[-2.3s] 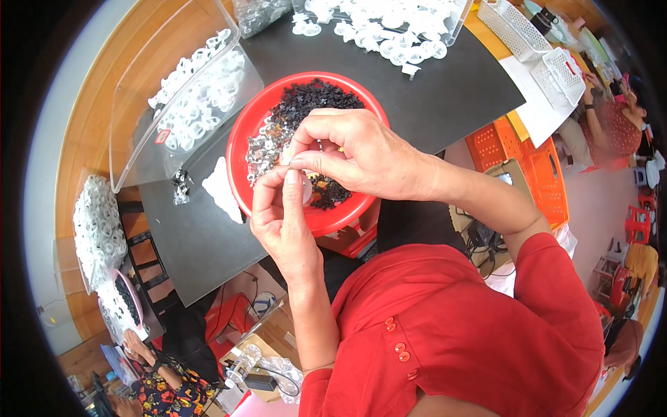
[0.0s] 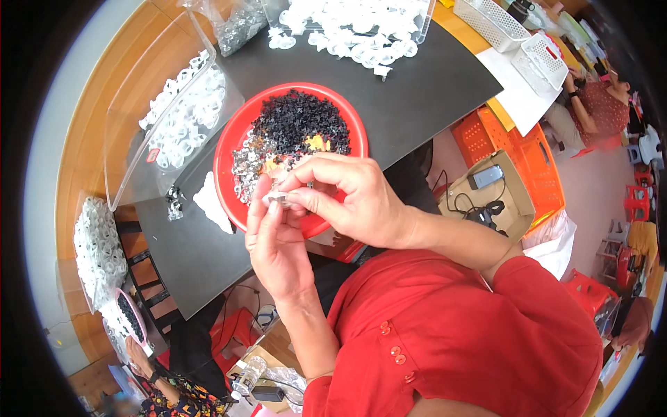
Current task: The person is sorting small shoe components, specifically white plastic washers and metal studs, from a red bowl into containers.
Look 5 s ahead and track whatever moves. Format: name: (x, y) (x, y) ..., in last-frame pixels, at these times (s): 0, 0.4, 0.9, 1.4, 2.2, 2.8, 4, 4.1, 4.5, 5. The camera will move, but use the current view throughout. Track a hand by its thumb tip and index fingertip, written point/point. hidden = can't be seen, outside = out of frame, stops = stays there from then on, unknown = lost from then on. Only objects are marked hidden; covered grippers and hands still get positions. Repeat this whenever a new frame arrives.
white round plastic piece: (276, 197) (256, 204) (269, 197) (301, 193) (291, 183) (287, 185) (250, 207) hidden hidden hidden
small metal clip: (277, 196) (258, 206) (271, 198) (278, 193) (290, 184) hidden hidden hidden hidden hidden
small black plastic insert: hidden hidden hidden (295, 179) (292, 172) (289, 192) hidden hidden hidden hidden
left hand: (272, 207)/(263, 176) (249, 211)/(240, 185) (261, 201)/(258, 181) (284, 186)/(289, 175) (274, 190)/(276, 169) (272, 195)/(273, 173) (236, 214)/(252, 182) (230, 219)/(238, 184) (344, 253)/(352, 247) (325, 236)/(319, 229)
right hand: (301, 191)/(299, 184) (329, 131)/(329, 132) (321, 142)/(322, 140) (307, 173)/(301, 170) (308, 174)/(308, 164) (304, 194)/(302, 184) (264, 208)/(261, 194) (201, 177)/(214, 171) (265, 90)/(273, 81) (433, 56)/(439, 59)

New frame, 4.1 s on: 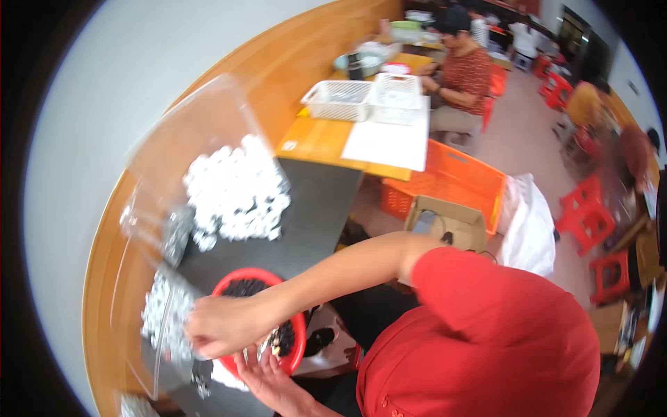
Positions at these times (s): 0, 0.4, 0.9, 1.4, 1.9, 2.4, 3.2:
left hand: (240, 371)/(236, 349) (336, 361)/(340, 354) (336, 356)/(329, 353) (338, 347)/(331, 344) (337, 347)/(329, 342) (334, 363)/(327, 358) (332, 376)/(326, 374)
right hand: (209, 351)/(215, 345) (219, 284)/(220, 276) (312, 186)/(318, 184) (310, 189)/(316, 187) (308, 188)/(314, 187) (311, 188)/(315, 186) (304, 184)/(304, 183)

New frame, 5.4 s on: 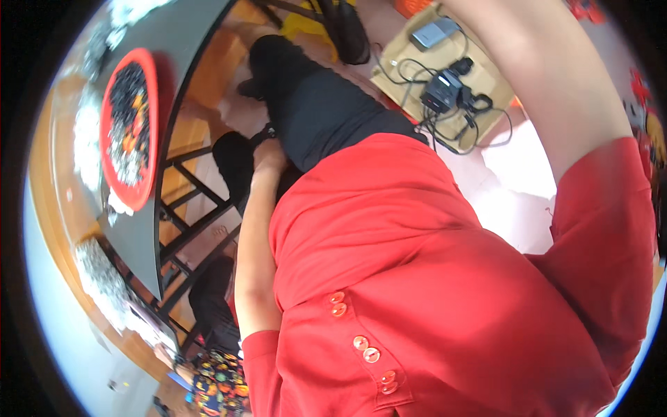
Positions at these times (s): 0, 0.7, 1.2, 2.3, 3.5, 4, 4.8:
left hand: (281, 154)/(276, 151) (281, 114)/(272, 108) (310, 113)/(309, 108) (285, 119)/(281, 115) (288, 152)/(289, 149) (287, 152)/(274, 140) (292, 144)/(289, 142)

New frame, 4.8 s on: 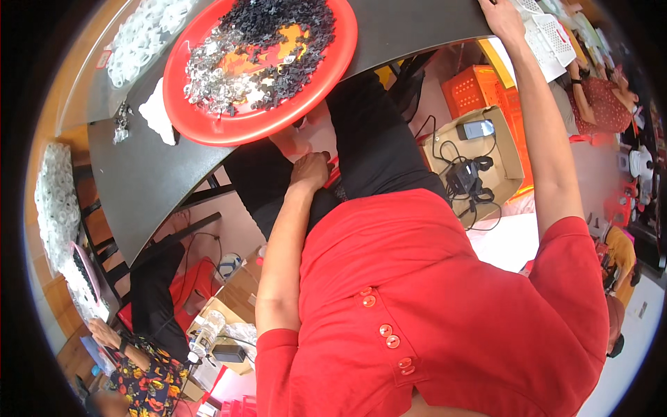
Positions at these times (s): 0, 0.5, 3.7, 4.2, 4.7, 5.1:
left hand: (331, 165)/(326, 161) (334, 167)/(327, 163) (322, 169)/(321, 163) (324, 172)/(323, 166) (336, 97)/(336, 96) (316, 120)/(310, 110)

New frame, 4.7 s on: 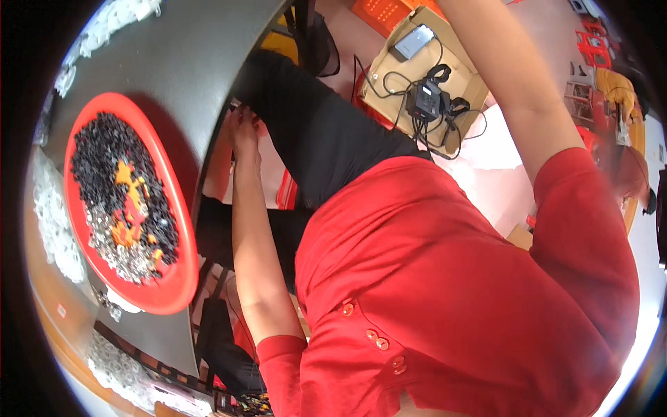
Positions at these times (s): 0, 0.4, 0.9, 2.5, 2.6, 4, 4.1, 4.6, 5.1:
white round plastic piece: hidden (144, 11) (144, 11) (144, 11) (144, 11) (133, 293) (139, 280) (153, 267) (185, 224)
left hand: (247, 107)/(247, 103) (245, 141)/(234, 133) (253, 152)/(243, 142) (254, 177)/(250, 166) (258, 182)/(254, 170) (131, 336)/(109, 305) (135, 330)/(113, 300) (140, 316)/(122, 294) (130, 295)/(128, 269)

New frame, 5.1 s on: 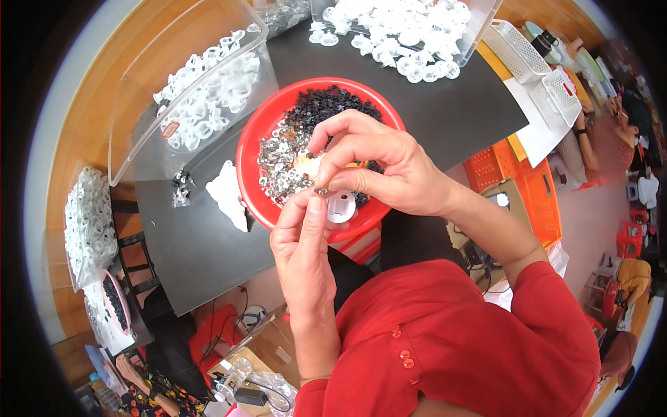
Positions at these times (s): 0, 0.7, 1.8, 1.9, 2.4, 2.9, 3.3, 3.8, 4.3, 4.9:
white round plastic piece: (340, 206) hidden (320, 189) (320, 189) (313, 189) (303, 189) (257, 199) (260, 199) (279, 200) (301, 202)
small metal clip: (322, 191) (320, 186) (328, 183) (328, 184) (322, 184) (310, 182) (265, 198) (266, 197) hidden hidden
left hand: (310, 199)/(322, 187) (314, 196)/(308, 186) (338, 196)/(306, 164) (337, 198)/(308, 167) (319, 192)/(305, 163) (304, 190)/(297, 158) (257, 206)/(244, 177) (258, 204)/(250, 178) unknown
right hand: (335, 188)/(326, 183) (337, 190)/(339, 180) (342, 189)/(344, 181) (345, 192)/(345, 183) (339, 175)/(335, 173) (331, 174)/(331, 170) (335, 180)/(338, 175) (324, 184)/(320, 180) (344, 163)/(343, 154) (331, 164)/(336, 169)

